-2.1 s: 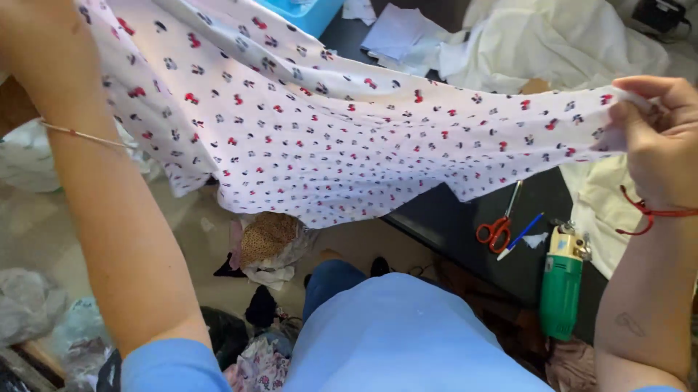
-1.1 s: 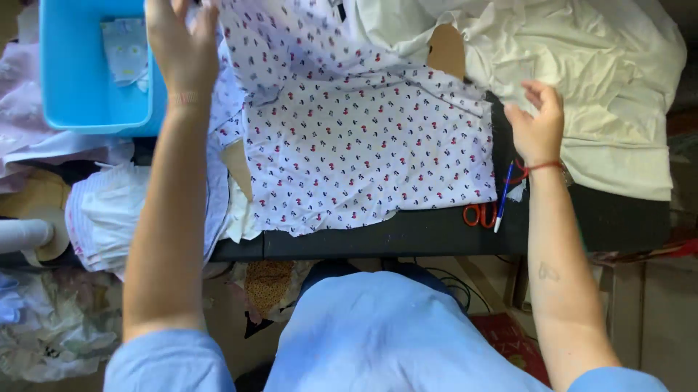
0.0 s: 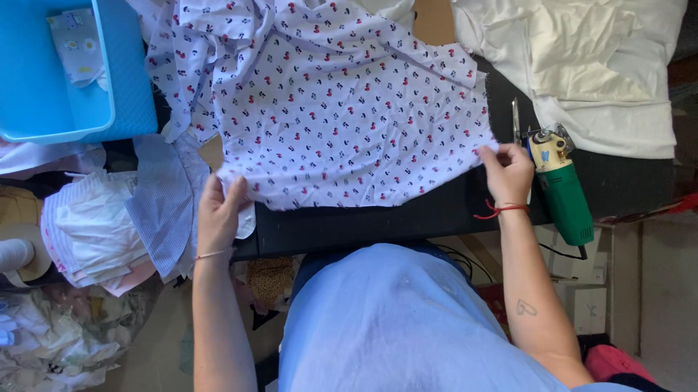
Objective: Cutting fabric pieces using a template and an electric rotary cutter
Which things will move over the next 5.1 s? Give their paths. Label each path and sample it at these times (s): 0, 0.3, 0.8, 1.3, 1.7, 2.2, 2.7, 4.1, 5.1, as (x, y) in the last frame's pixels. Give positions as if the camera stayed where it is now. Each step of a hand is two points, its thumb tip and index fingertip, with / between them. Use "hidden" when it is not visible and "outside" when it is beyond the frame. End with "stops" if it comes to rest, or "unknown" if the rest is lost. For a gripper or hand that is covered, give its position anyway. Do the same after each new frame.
white cherry-print fabric: (333, 103) (320, 112) (328, 150) (333, 107) (328, 106) (314, 112) (312, 122) stops
curved brown cardboard template: (434, 21) (434, 21) (434, 21) (434, 21) (434, 21) (429, 37) (521, 22) (397, 146) (420, 150)
left hand: (239, 176)/(237, 179) (141, 193)/(126, 195) (207, 246)/(186, 247) (218, 138)/(224, 133) (239, 136)/(217, 123) (403, 182)/(401, 153) (426, 185)/(420, 167) (430, 202)/(433, 197) (422, 193)/(424, 159)
right hand: (482, 149)/(492, 151) (554, 138)/(561, 151) (484, 222)/(488, 212) (467, 169)/(469, 168) (475, 152)/(478, 151) (434, 61)/(442, 56) (542, 15)/(553, 9) (396, 153)/(392, 146) (525, 174)/(532, 162)

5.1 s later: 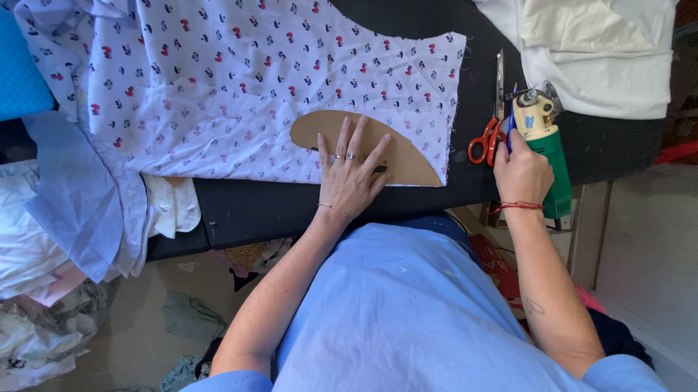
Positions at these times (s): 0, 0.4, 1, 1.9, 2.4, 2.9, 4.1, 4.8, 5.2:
curved brown cardboard template: (376, 144) (374, 145) (368, 146) (365, 152) (372, 145) (372, 146) (370, 143) outside (316, 14)
blue pen with white cap: (511, 120) (505, 153) (501, 150) (324, 105) (397, 119) (474, 222) (403, 201) (482, 64) (482, 64)
green electric rotary cutter: (544, 147) (544, 147) (544, 147) (544, 147) (544, 147) (544, 147) (544, 147) (540, 136) (546, 169)
left hand: (389, 175)/(390, 137) (389, 177)/(391, 138) (387, 172)/(363, 127) (376, 166)/(354, 132) (378, 171)/(360, 129) (384, 178)/(364, 126) (303, 124)/(315, 133) (300, 24)/(289, 24) (393, 120)/(393, 109)
right hand: (505, 147)/(513, 134) (500, 155)/(510, 159) (493, 154)/(497, 141) (303, 119)/(305, 112) (378, 121)/(379, 116) (461, 212)/(464, 207) (384, 196)/(378, 193) (517, 149)/(564, 123) (534, 175)/(553, 164)

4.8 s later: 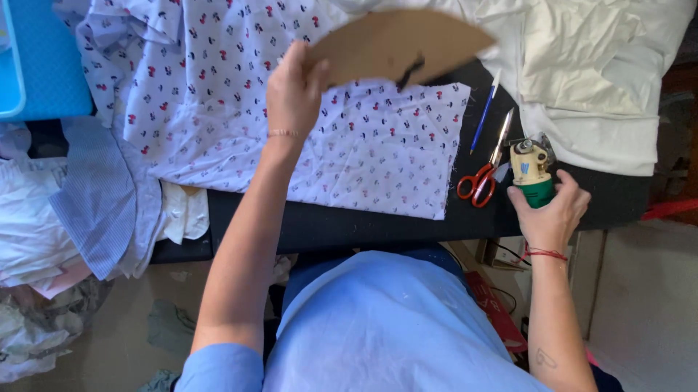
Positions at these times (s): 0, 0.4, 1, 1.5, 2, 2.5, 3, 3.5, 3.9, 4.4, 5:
curved brown cardboard template: (398, 46) (338, 63) stops
green electric rotary cutter: (534, 183) (540, 213) (475, 275) (477, 269) (478, 265) (479, 271) (477, 262) (471, 245) (462, 226) (447, 198) (424, 170)
left hand: (327, 66)/(317, 65) (401, 155)/(401, 145) (417, 235)/(430, 218) (419, 239)/(433, 222) (418, 239)/(432, 222) (418, 240)/(431, 223) (418, 239)/(431, 224) (418, 240)/(430, 225) (419, 240)/(432, 225) (421, 239)/(433, 225) (314, 196)/(318, 184)
right hand: (513, 192)/(557, 173) (528, 218)/(546, 209) (457, 284)/(473, 269) (459, 274)/(475, 261) (459, 273)/(476, 258) (461, 277)/(477, 262) (459, 268)/(476, 254) (452, 253)/(471, 238) (444, 236)/(461, 216) (435, 213)/(445, 185) (424, 188)/(432, 157)

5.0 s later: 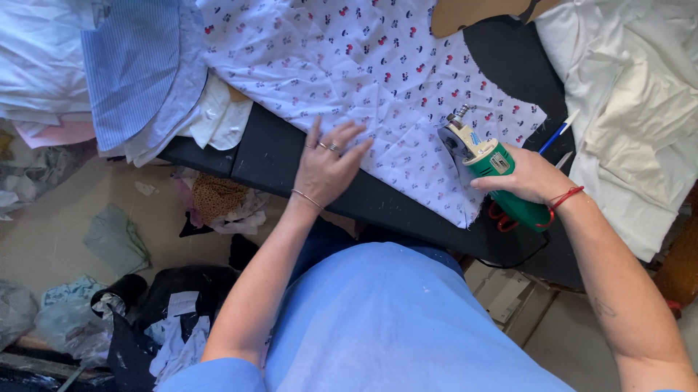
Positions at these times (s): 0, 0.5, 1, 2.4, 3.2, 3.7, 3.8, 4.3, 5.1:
green electric rotary cutter: (493, 169) (481, 137) (462, 110) (477, 108) (408, 252) (407, 237) (409, 238) (425, 223) (423, 179)
left hand: (364, 153)/(375, 142) (341, 135)/(344, 114) (332, 128)/(331, 108) (329, 125)/(326, 99) (370, 193)/(382, 176) (370, 192)/(382, 181) stops
right hand: (472, 189)/(485, 163) (456, 164)/(471, 136) (452, 139)/(449, 111) (477, 142)/(466, 107) (377, 253)/(398, 254) (376, 234)/(397, 239) (378, 232)/(398, 236) (400, 225)/(421, 225) (396, 196)/(417, 173)

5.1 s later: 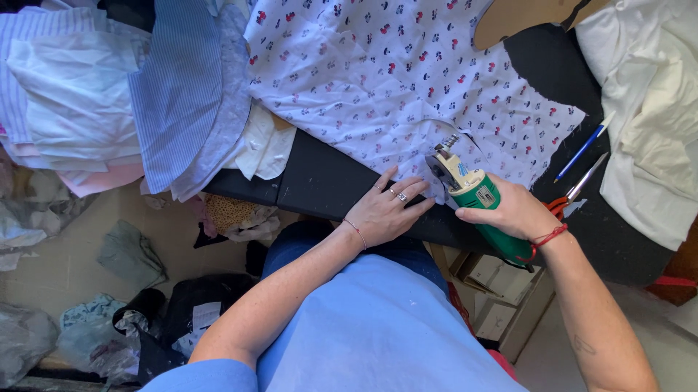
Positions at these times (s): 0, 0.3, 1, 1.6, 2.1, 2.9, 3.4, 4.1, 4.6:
white cherry-print fabric: (393, 76) (393, 76) (393, 76) (393, 76) (393, 76) (393, 76) (393, 76) (395, 19) (530, 93)
green electric rotary cutter: (477, 196) (470, 185) (428, 175) (421, 156) (599, 277) (659, 248) (672, 264) (673, 283) (673, 283)
small curved cherry-print fabric piece: hidden hidden hidden hidden (482, 182) (489, 204) (269, 125) (177, 108) (177, 108)
left hand: (420, 211)/(433, 201) (403, 183)/(409, 179) (382, 142)/(394, 112) (381, 143)/(393, 110) (398, 149)/(415, 134) (472, 237)/(500, 239) (241, 160)/(241, 100) (299, 72)/(281, 60) (608, 261)/(668, 237)
right hand: (453, 216)/(467, 187) (444, 208)/(458, 179) (412, 188)/(431, 185) (397, 164)/(411, 169) (550, 263)/(569, 254) (600, 242)/(642, 252) (615, 223)/(655, 223) (530, 187)/(538, 182) (567, 202)/(586, 157)

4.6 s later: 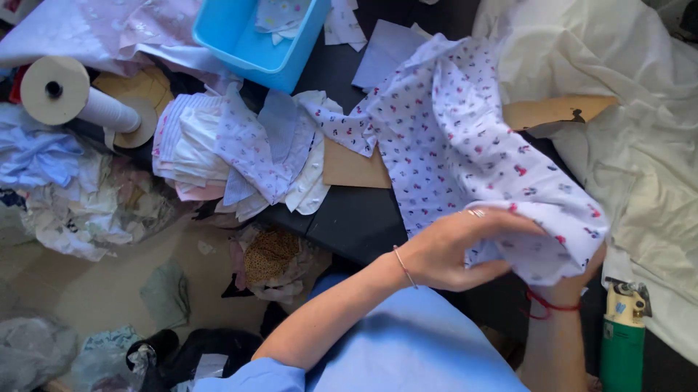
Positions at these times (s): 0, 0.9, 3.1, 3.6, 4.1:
white cherry-print fabric: (480, 163) (428, 302) outside outside hidden
left hand: (507, 256)/(532, 234) (406, 331)/(407, 322) unknown
right hand: (514, 244)/(526, 212) (422, 390)/(408, 368) (170, 319)/(164, 313) (105, 289)/(100, 285) outside

